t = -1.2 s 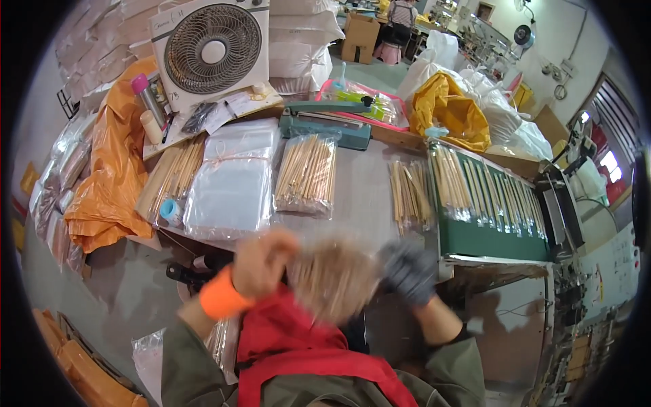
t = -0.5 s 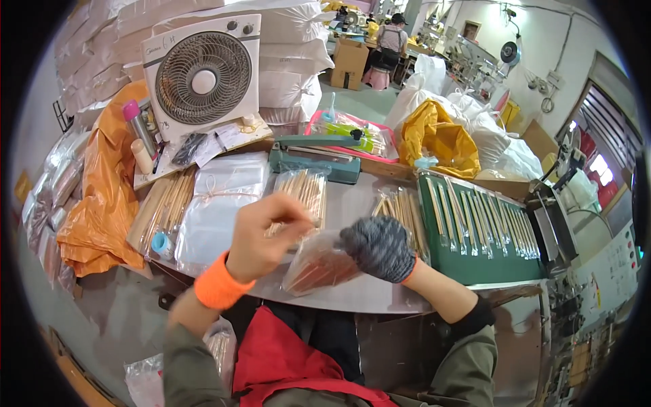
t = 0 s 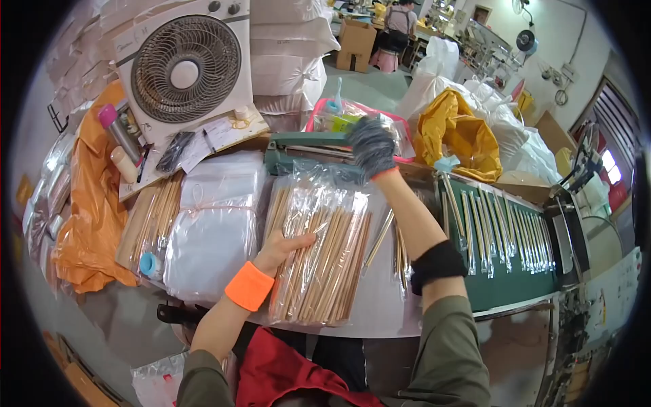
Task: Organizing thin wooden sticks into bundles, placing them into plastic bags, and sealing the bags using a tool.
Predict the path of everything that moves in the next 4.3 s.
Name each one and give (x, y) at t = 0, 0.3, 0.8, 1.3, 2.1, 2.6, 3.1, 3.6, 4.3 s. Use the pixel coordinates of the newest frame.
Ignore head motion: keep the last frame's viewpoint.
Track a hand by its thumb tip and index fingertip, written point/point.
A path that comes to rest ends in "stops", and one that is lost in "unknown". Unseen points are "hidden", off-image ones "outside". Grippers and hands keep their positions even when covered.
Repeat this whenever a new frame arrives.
small clear bag of wooden sticks: (320, 254) (318, 217) (342, 206) (327, 232) (210, 383) hidden hidden hidden hidden
large red-printed plastic sack of sticks: (215, 398) (215, 398) (215, 398) (208, 396) outside outside outside outside outside
black and yellow handheld bag stitcher: (179, 315) (179, 315) (179, 315) (179, 315) (179, 315) (179, 315) (179, 315) (196, 324) (117, 406)
teal lever heat sealer: (317, 156) (317, 149) (334, 148) (321, 153) (321, 153) (321, 153) (321, 153) hidden hidden
left hand: (316, 238)/(315, 223) (318, 189)/(320, 189) (239, 369)/(231, 351) outside outside outside outside/(163, 406) (140, 385)/(134, 382) (149, 397)/(146, 396)
right hand: (358, 144)/(357, 140) (358, 121)/(359, 110) (360, 150)/(359, 140) (314, 221)/(307, 220) (212, 361)/(205, 348) (145, 357)/(144, 360) (161, 384)/(156, 381) (200, 328)/(197, 326) (119, 402)/(116, 400)

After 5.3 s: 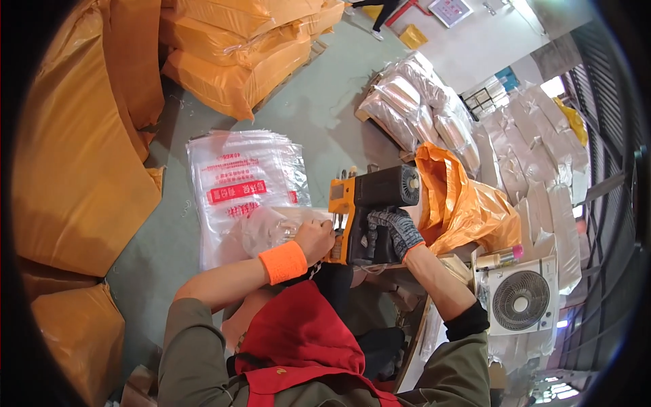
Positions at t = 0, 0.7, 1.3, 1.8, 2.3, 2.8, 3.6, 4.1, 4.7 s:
large red-printed plastic sack of sticks: (277, 232) (258, 243) (235, 261) (277, 246) (291, 247) (289, 241) (440, 68) (419, 100) (418, 102)
black and yellow handheld bag stitcher: (368, 212) (320, 211) (287, 212) (339, 188) (380, 260) (379, 254) hidden hidden hidden
left hand: (327, 236)/(326, 232) (254, 234)/(255, 230) (213, 240)/(213, 227) (259, 267)/(261, 266) (236, 257)/(233, 275) (248, 277)/(237, 293) (469, 49)/(467, 51) (426, 89)/(426, 84) (441, 113)/(433, 115)
right hand: (372, 216)/(375, 212) (330, 205)/(331, 202) (299, 202)/(300, 205) (317, 185)/(324, 186) (357, 262)/(367, 253) (336, 262)/(335, 251) (436, 102)/(429, 99) (430, 126)/(428, 131) (462, 140)/(463, 146)

